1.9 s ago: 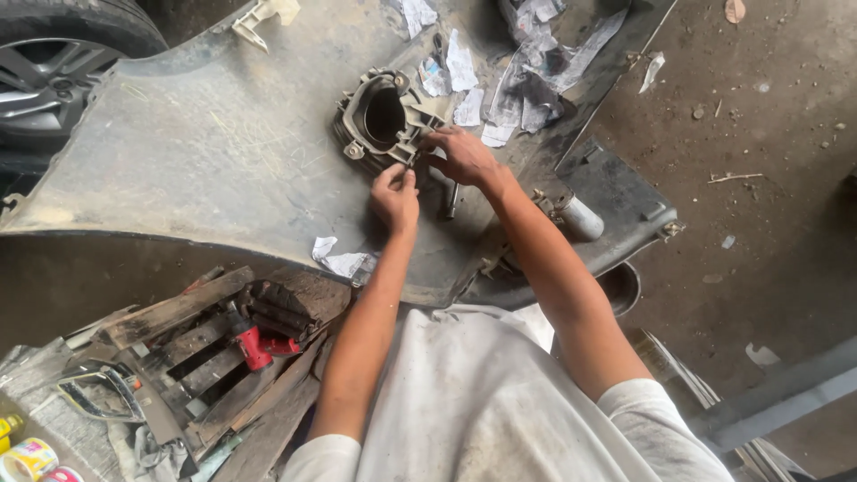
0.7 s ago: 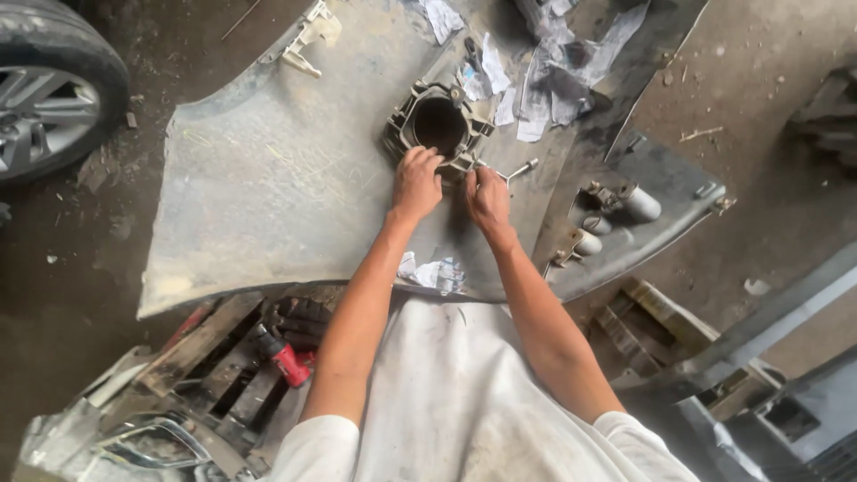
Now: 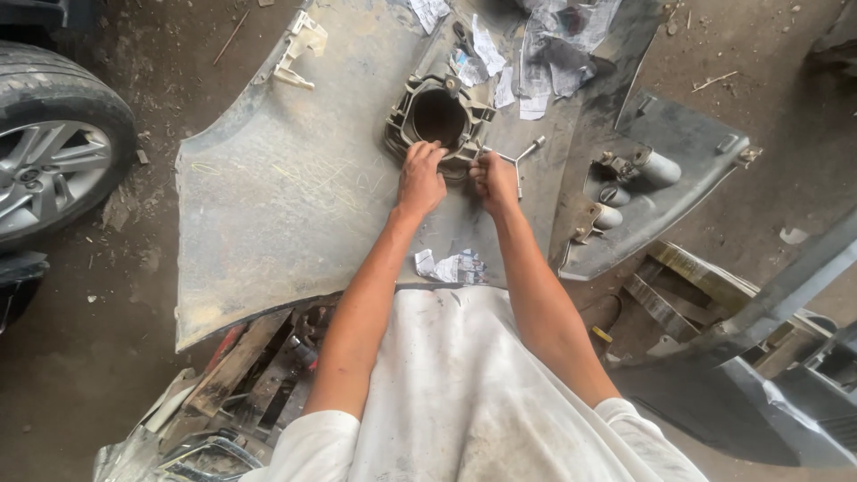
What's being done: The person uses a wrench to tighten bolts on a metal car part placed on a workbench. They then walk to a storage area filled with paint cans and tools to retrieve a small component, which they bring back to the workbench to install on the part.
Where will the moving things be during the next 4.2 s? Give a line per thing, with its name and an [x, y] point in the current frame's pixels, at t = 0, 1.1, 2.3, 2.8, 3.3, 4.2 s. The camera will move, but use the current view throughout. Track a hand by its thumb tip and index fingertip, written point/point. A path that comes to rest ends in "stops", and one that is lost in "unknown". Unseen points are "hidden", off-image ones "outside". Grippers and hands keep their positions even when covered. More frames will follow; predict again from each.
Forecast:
left hand: [437, 175]/[444, 152] [431, 175]/[442, 153] [485, 171]/[458, 143] [474, 168]/[457, 147] stops

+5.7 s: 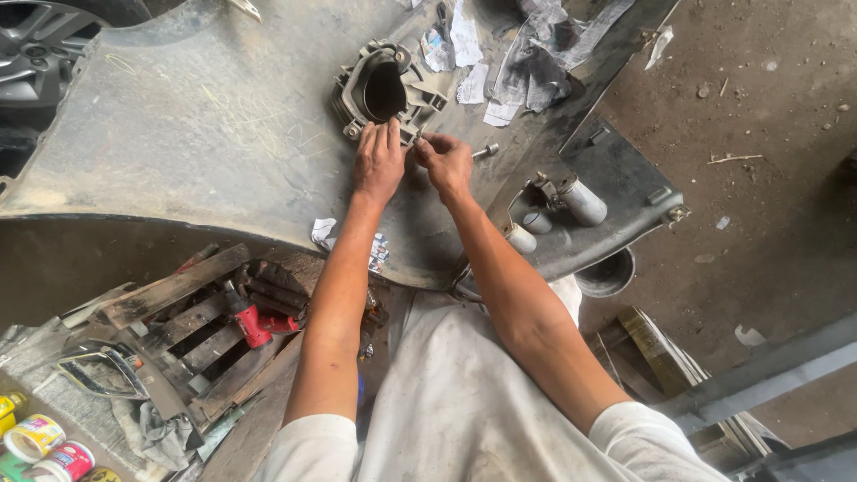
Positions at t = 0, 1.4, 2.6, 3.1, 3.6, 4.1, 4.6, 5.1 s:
left hand: [407, 144]/[393, 116] [399, 142]/[422, 130] [404, 137]/[417, 126] [403, 140]/[416, 127] [401, 135]/[419, 123] [399, 137]/[421, 125] [425, 138]/[419, 134] [289, 252]/[276, 232]
right hand: [420, 141]/[423, 136] [420, 137]/[421, 135] [421, 135]/[418, 147] [419, 142]/[419, 138] [426, 134]/[420, 139] [424, 147]/[424, 142] [455, 145]/[449, 151] [381, 137]/[382, 168]

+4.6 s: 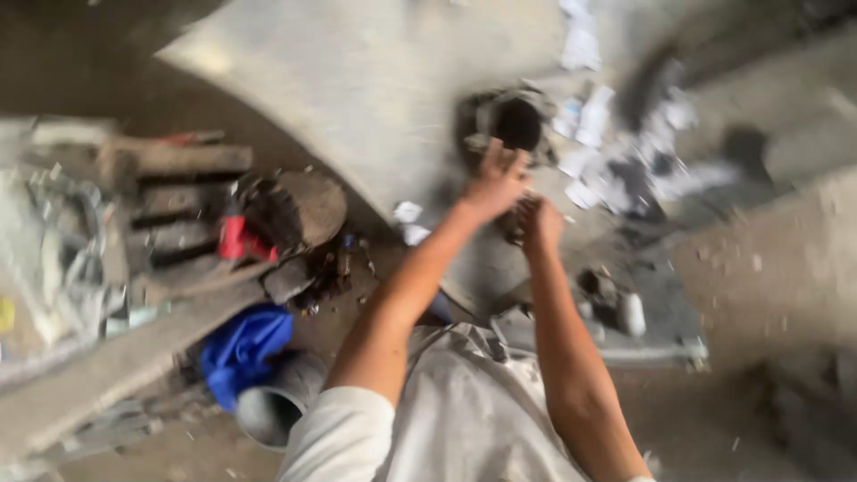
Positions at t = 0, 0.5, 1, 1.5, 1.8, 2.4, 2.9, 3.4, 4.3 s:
left hand: [524, 180]/[521, 173] [388, 223]/[387, 199] [182, 217]/[181, 216] [90, 80]/[94, 82] [17, 46]/[28, 54] outside outside outside outside
right hand: [536, 196]/[528, 198] [533, 179]/[515, 203] [55, 94]/[78, 108] outside outside outside outside outside outside

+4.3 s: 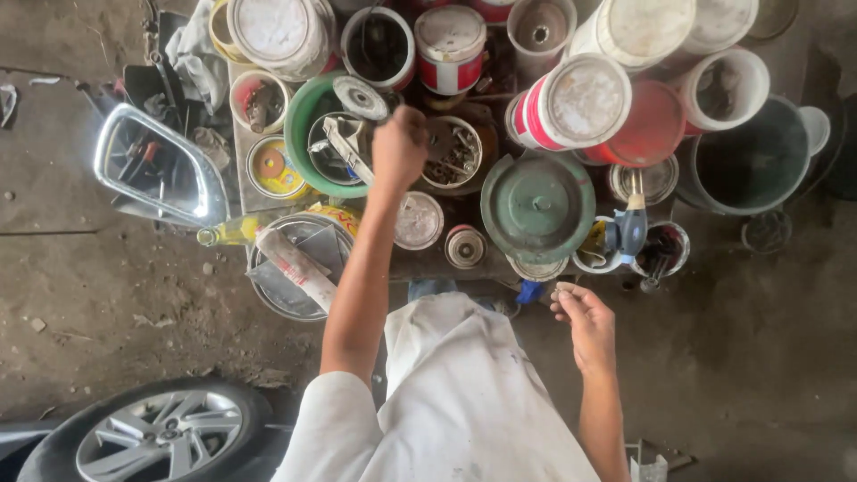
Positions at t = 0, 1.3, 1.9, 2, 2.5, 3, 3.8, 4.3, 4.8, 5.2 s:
small metal bolt: [556, 288] [555, 287] [558, 287] [557, 287] [570, 252] [585, 256] [570, 338] [459, 444] [227, 421] [20, 407]
small metal nut: hidden hidden hidden hidden hidden [583, 249] [566, 341] [455, 443] [228, 417] [33, 401]
left hand: [421, 129]/[420, 119] [450, 143]/[458, 141] [461, 163]/[465, 160] [470, 159]/[468, 159] [477, 139]/[474, 137] [579, 245]/[581, 247] [554, 337]/[567, 328] [452, 451]/[459, 439] [216, 419]/[227, 411] [33, 411]/[46, 395]
right hand: [565, 294]/[560, 285] [560, 289]/[557, 281] [565, 290]/[562, 282] [563, 289]/[560, 281] [566, 261]/[570, 252] [586, 266]/[590, 253] [575, 349]/[576, 337] [465, 455]/[465, 443] [232, 436]/[225, 420] [12, 418]/[5, 408]

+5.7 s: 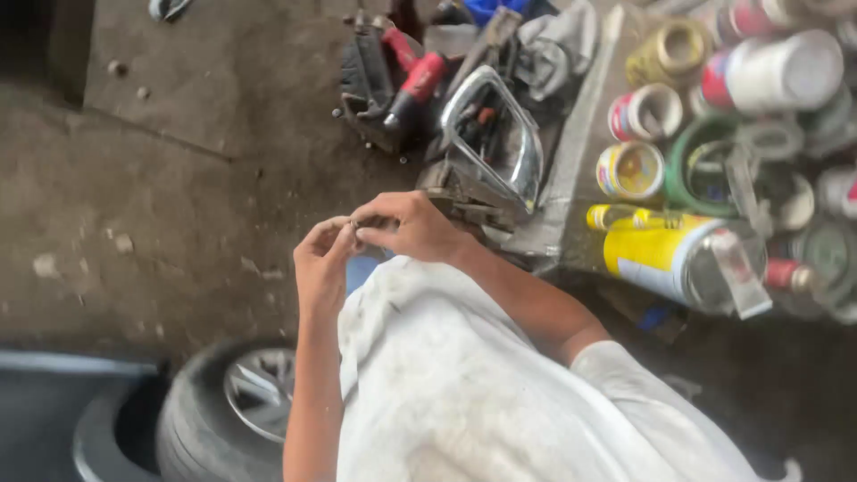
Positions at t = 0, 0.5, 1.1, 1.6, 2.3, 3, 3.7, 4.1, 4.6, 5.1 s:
small metal bolt: [354, 224] [474, 234] hidden hidden hidden hidden hidden hidden hidden hidden
small metal nut: [349, 224] [468, 232] [739, 221] [745, 221] [743, 212] [740, 207] [749, 202] [821, 213] [823, 225] [803, 236]
round yellowish abrasive disc: [761, 177] [761, 177] [761, 177] [767, 176] [771, 195] [809, 191] [812, 191] [777, 204] stops
longer silver bolt: hidden hidden hidden hidden hidden hidden hidden hidden [823, 194] [845, 208]
left hand: [349, 250]/[354, 242] [465, 235]/[474, 218] [732, 237]/[728, 225] [752, 227]/[737, 216] [751, 219]/[734, 207] [748, 215]/[731, 203] [756, 209]/[739, 198] [822, 219]/[817, 204] [824, 232]/[821, 218] [799, 248]/[801, 233]
right hand: [365, 259]/[357, 244] [478, 249]/[481, 235] [822, 343]/[821, 330] [769, 193]/[792, 166] [789, 196]/[793, 201] [817, 195]/[827, 201] [819, 194]/[827, 199] [796, 202]/[797, 205] [815, 201]/[821, 192] [849, 223]/[853, 222]

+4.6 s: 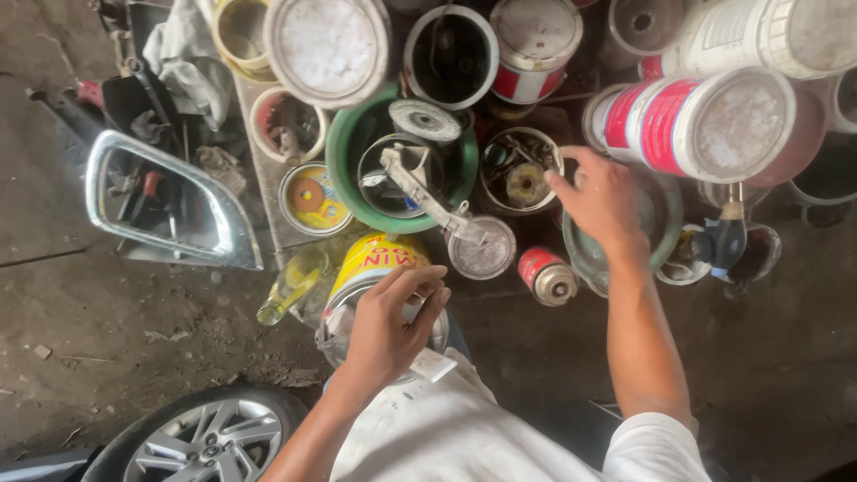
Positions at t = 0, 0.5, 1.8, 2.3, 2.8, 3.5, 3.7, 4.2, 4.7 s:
small metal nut: [443, 281] [230, 420] outside outside hidden hidden hidden hidden hidden
longer silver bolt: [558, 162] [516, 219] outside outside outside outside outside outside outside
left hand: [445, 294]/[442, 270] [231, 438]/[230, 415] outside outside outside outside outside outside outside
right hand: [548, 177]/[558, 157] [521, 243]/[534, 235] outside outside outside outside outside outside outside

